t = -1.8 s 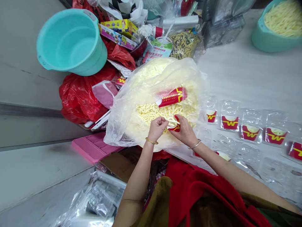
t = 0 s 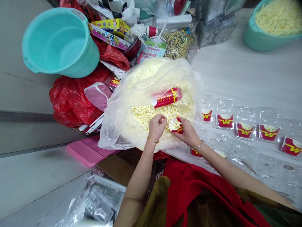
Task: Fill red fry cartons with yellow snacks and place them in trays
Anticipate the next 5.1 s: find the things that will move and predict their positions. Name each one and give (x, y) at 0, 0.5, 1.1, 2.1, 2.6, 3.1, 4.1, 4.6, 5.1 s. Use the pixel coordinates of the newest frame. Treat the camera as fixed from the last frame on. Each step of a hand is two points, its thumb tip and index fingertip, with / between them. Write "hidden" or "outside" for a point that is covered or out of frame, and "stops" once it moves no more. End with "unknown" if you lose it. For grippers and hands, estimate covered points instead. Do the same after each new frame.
red fry carton with yellow W: (176, 126) (177, 126) (186, 134) (246, 167) (242, 166) stops
red fry carton with yellow W: hidden hidden hidden hidden hidden hidden (192, 138) (179, 132) (176, 132)
left hand: (166, 120)/(167, 121) (172, 124)/(173, 124) (187, 141)/(188, 136) (248, 170)/(247, 169) (252, 167)/(255, 159) unknown
right hand: (174, 132)/(177, 117) (172, 132)/(180, 113) (184, 139)/(183, 129) (250, 175)/(244, 178) (248, 181)/(247, 185) (217, 159)/(216, 161) (187, 144)/(195, 127) (176, 139)/(181, 122) (173, 137)/(173, 124)

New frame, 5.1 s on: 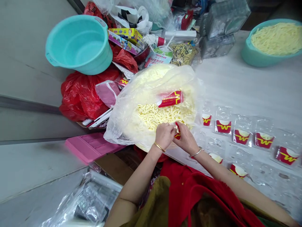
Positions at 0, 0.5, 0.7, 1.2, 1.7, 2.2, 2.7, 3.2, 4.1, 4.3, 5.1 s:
red fry carton with yellow W: (177, 131) (181, 132) (183, 131) (171, 125) (174, 125) (174, 130) (175, 128) (172, 125) (183, 138) (186, 147) (260, 174)
left hand: (175, 130)/(174, 133) (164, 122)/(163, 120) (162, 120)/(161, 121) (163, 123)/(161, 124) (167, 125)/(167, 126) (172, 129)/(173, 132) (156, 119)/(155, 121) (165, 124)/(163, 125) (179, 135)/(180, 133) (184, 141)/(182, 135) (252, 176)/(257, 172)
right hand: (174, 136)/(175, 123) (178, 137)/(184, 123) (179, 136)/(184, 122) (167, 131)/(172, 117) (170, 131)/(172, 117) (172, 135)/(171, 121) (173, 135)/(176, 121) (171, 132)/(173, 117) (176, 142)/(178, 128) (179, 147)/(181, 133) (248, 173)/(254, 164)

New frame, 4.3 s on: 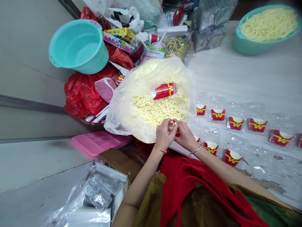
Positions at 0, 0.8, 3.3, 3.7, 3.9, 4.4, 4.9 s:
red fry carton with yellow W: (176, 129) (240, 151) (260, 172) stops
red fry carton with yellow W: hidden hidden hidden hidden (163, 106) (183, 130) (174, 121)
left hand: (175, 126)/(173, 121) (241, 155)/(246, 152) (154, 92)/(152, 91) (143, 94)/(141, 93) (158, 108)/(156, 108) (157, 120)/(159, 117) (155, 110)/(153, 112)
right hand: (172, 133)/(173, 120) (238, 154)/(243, 144) (201, 137)/(200, 135) (197, 135)/(196, 133) (185, 133)/(189, 120) (179, 136)/(185, 121) (170, 128)/(175, 113)

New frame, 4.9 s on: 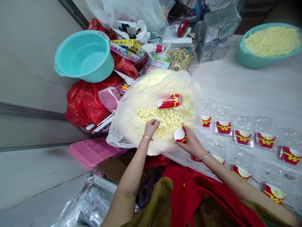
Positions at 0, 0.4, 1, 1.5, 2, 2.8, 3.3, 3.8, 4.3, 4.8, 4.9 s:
red fry carton with yellow W: (181, 135) (173, 131) (177, 130) (180, 133) (181, 131) (183, 134) (187, 131) (178, 129) (180, 128) (184, 135) (187, 139)
left hand: (161, 122)/(158, 124) (167, 125)/(167, 125) (175, 130)/(175, 128) (177, 133)/(181, 134) (159, 122)/(159, 123) (175, 130)/(177, 129) (167, 122)/(165, 122) (174, 126)/(171, 127) (168, 122)/(169, 117) (182, 141)/(182, 133) (186, 145)/(186, 136)
right hand: (177, 142)/(183, 126) (171, 137)/(175, 123) (174, 136)/(175, 123) (177, 139)/(178, 127) (179, 138)/(182, 124) (181, 141)/(184, 128) (184, 137)/(189, 124) (174, 136)/(177, 122) (175, 135)/(180, 121) (180, 139)/(181, 127) (183, 141)/(182, 129)

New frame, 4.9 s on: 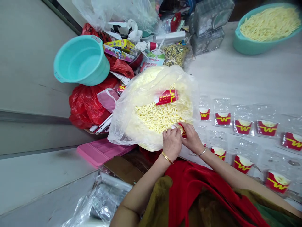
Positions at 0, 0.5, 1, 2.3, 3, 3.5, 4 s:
red fry carton with yellow W: (182, 131) (183, 129) (184, 129) outside outside stops
left hand: (182, 137)/(183, 129) (163, 119)/(163, 119) (186, 136)/(184, 131) outside (268, 145)/(266, 136) (160, 98)/(154, 98) (143, 99)/(144, 100)
right hand: (180, 134)/(178, 123) (180, 135)/(185, 122) (182, 135)/(182, 123) outside unknown

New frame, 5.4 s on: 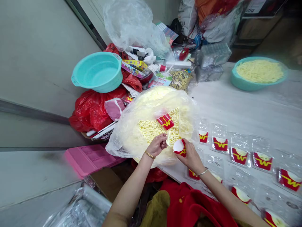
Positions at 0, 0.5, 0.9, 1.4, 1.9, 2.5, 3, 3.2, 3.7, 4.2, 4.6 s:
red fry carton with yellow W: (180, 148) (178, 152) (185, 150) (182, 149) (178, 149) (179, 152) (184, 153) (185, 152) (180, 148) (181, 154) (183, 153)
left hand: (168, 138)/(168, 138) (176, 149)/(176, 149) (176, 130)/(177, 123) (168, 136)/(167, 136) (165, 140)/(164, 140) (177, 153)/(179, 154) (172, 139)/(173, 136) (171, 139)/(171, 138) (164, 138)/(161, 138) (179, 153)/(180, 156) (161, 142)/(164, 139)
right hand: (176, 153)/(182, 139) (175, 157)/(177, 144) (181, 156)/(187, 143) (179, 155)/(185, 141) (175, 154)/(180, 140) (177, 156)/(176, 143) (181, 159)/(186, 145) (182, 157)/(188, 144) (178, 154)/(182, 140) (179, 158)/(178, 145) (180, 159)/(185, 146)

